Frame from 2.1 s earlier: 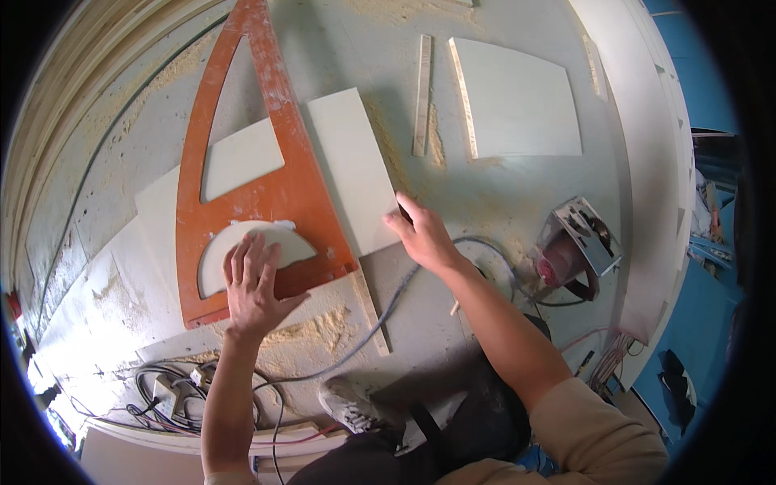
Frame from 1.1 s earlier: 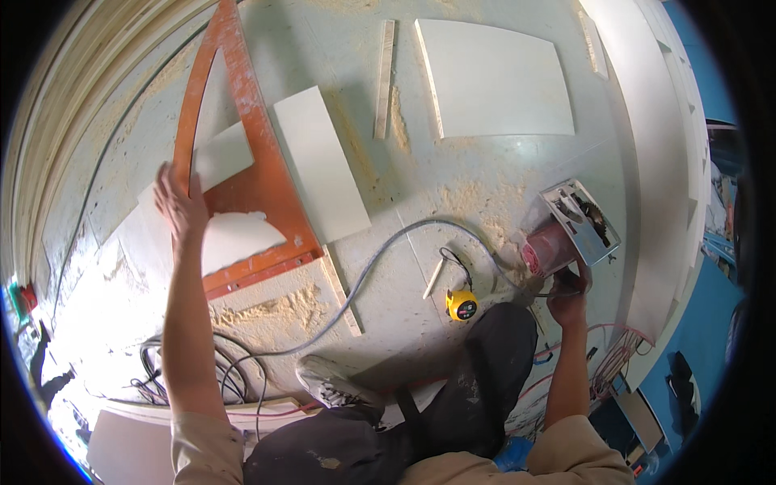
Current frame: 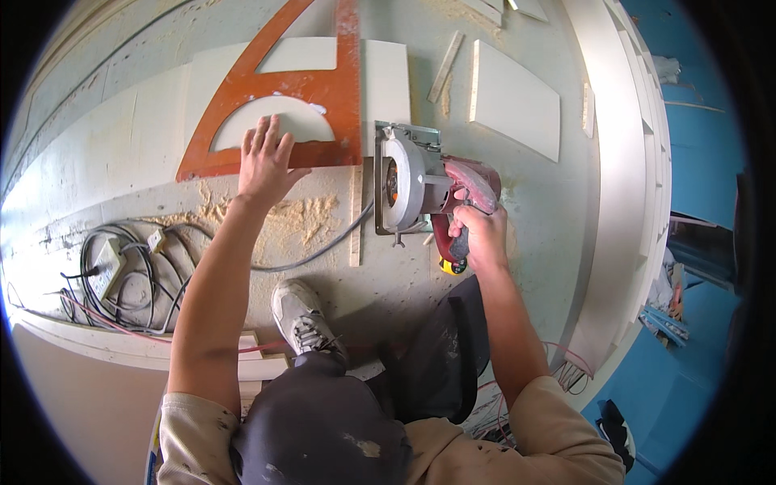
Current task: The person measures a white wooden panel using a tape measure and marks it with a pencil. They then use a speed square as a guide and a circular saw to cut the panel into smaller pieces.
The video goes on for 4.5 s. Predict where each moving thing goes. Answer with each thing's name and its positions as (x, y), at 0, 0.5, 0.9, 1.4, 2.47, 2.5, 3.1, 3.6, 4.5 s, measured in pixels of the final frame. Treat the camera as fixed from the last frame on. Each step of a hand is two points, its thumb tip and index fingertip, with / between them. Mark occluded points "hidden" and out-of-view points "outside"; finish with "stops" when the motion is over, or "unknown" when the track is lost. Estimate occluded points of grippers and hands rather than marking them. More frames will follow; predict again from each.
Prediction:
orange triangular square: (297, 85) (297, 85) (297, 85) (297, 85) (291, 83) (291, 83) (290, 83) (313, 83) (313, 83)
red circular saw: (430, 184) (416, 180) (417, 178) (419, 179) (416, 178) (416, 179) (418, 176) (421, 178) (432, 160)
grey power cord: (327, 247) (327, 247) (331, 278) (353, 280) stops
left hand: (306, 169)/(288, 137) (312, 171)/(296, 142) (361, 289)/(366, 278) (335, 209)/(334, 181) (314, 171)/(310, 142) (314, 171)/(310, 142) (316, 168)/(307, 136) (309, 97)/(307, 67) (293, 86)/(306, 52)
right hand: (460, 209)/(460, 196) (446, 208)/(447, 195) (447, 204)/(447, 192) (444, 209)/(444, 197) (449, 208)/(446, 192) (448, 208)/(446, 192) (447, 210)/(445, 193) (438, 225)/(440, 209) (425, 252)/(430, 241)

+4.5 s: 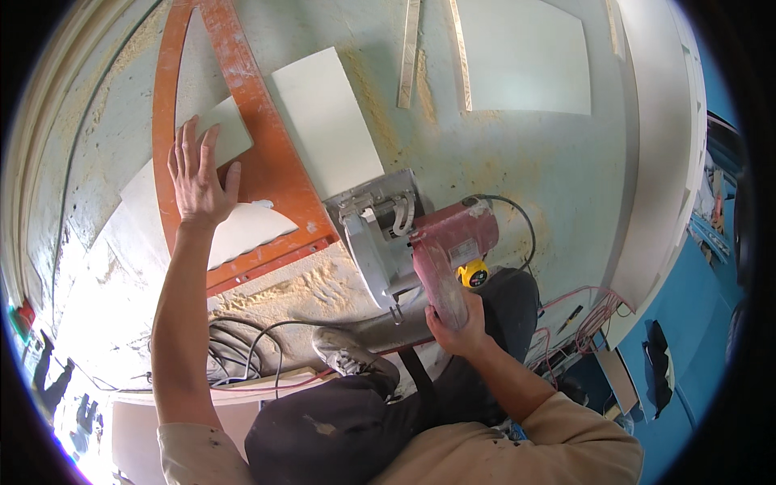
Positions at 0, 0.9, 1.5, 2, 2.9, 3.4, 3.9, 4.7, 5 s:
red circular saw: (412, 240) (380, 169) (336, 78) (372, 55) (418, 235) (399, 217) (324, 42) (577, 184) (576, 183)
left hand: (229, 164)/(215, 125) (235, 172)/(220, 131) (243, 174)/(227, 133) (240, 169)/(224, 130) (229, 169)/(217, 128) (233, 170)/(219, 130) (241, 170)/(224, 131) (221, 174)/(207, 145) (280, 256)/(259, 231)
right hand: (428, 311)/(433, 299) (413, 257)/(419, 240) (385, 147)/(391, 135) (419, 137)/(416, 115) (447, 314)/(457, 299) (431, 299)/(438, 289) (366, 78)/(361, 60) (596, 212)/(595, 206) (590, 218)/(582, 209)

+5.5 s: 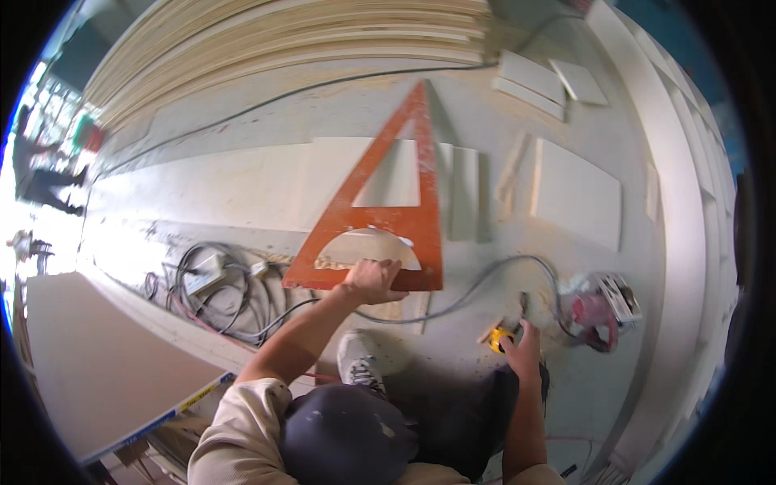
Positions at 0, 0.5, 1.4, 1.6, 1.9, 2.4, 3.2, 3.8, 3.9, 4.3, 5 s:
orange triangular square: (386, 218) (256, 205) stops
yellow tape measure: (501, 339) (503, 333) (427, 314) (424, 312) (489, 271) (483, 242) (478, 242) (488, 289) (487, 301) (473, 366) (533, 333)
left hand: (399, 294)/(387, 268) (275, 266)/(265, 247) (421, 325)/(423, 308) (420, 323)/(420, 307) (323, 246)/(321, 241) (304, 232)/(293, 220) (308, 230)/(293, 221) (335, 242)/(323, 235) (337, 244)/(326, 240) (300, 243)/(301, 245) (287, 234)/(289, 239)
right hand: (505, 339)/(522, 325) (492, 337)/(507, 328) (429, 315)/(432, 294) (425, 316)/(428, 302) (486, 275)/(497, 275) (482, 247)/(486, 248) (471, 242)/(475, 244) (481, 272)/(484, 276) (484, 283)/(483, 287) (475, 342)/(484, 330) (479, 326)/(486, 329)

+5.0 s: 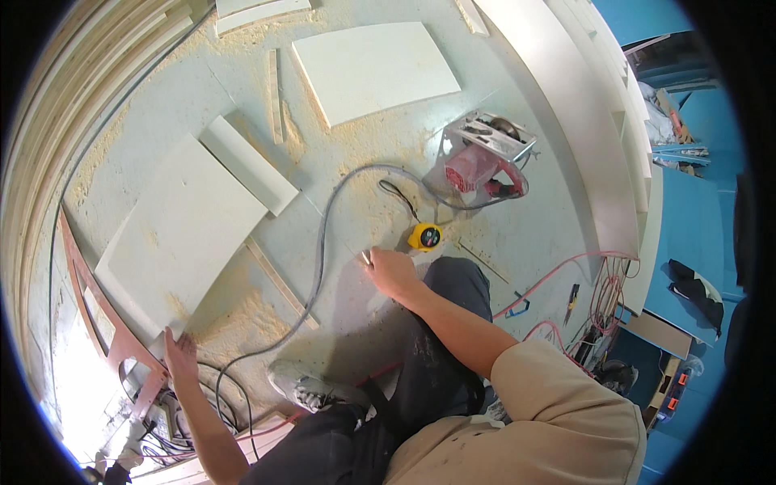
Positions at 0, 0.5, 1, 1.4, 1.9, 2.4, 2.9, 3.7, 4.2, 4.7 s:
yellow tape measure: (424, 236) (424, 236) (424, 236) (424, 236) (424, 236) (424, 236) (424, 236) (416, 228) (403, 238) (569, 196)
wooden pencil: (367, 257) (376, 79) (415, 94) (427, 108) (412, 193) (273, 173) hidden hidden hidden hidden
white wooden panel: (182, 236) (182, 236) (182, 236) (182, 236) (182, 236) (182, 236) (186, 250) (202, 295) (211, 322) (185, 289)
white wooden panel: (376, 70) (376, 70) (384, 63) (366, 92) (253, 249) (162, 258) (179, 241) (197, 313) (255, 372) (55, 353)
left hand: (164, 330)/(172, 328) (197, 307)/(196, 299) (315, 131)/(293, 126) (219, 121)/(221, 139) (203, 302)/(213, 303) (174, 328)/(180, 334) (143, 315)/(152, 305) (144, 406)/(115, 382) (209, 385)/(153, 316) (186, 351)/(151, 320)
right hand: (368, 267)/(378, 264) (378, 87)/(382, 88) (433, 91)/(442, 90) (428, 118)/(427, 123) (396, 190)/(404, 195) (272, 178)/(280, 177) (402, 249)/(413, 226) (411, 235)/(420, 216) (398, 247)/(410, 220) (544, 215)/(569, 176)

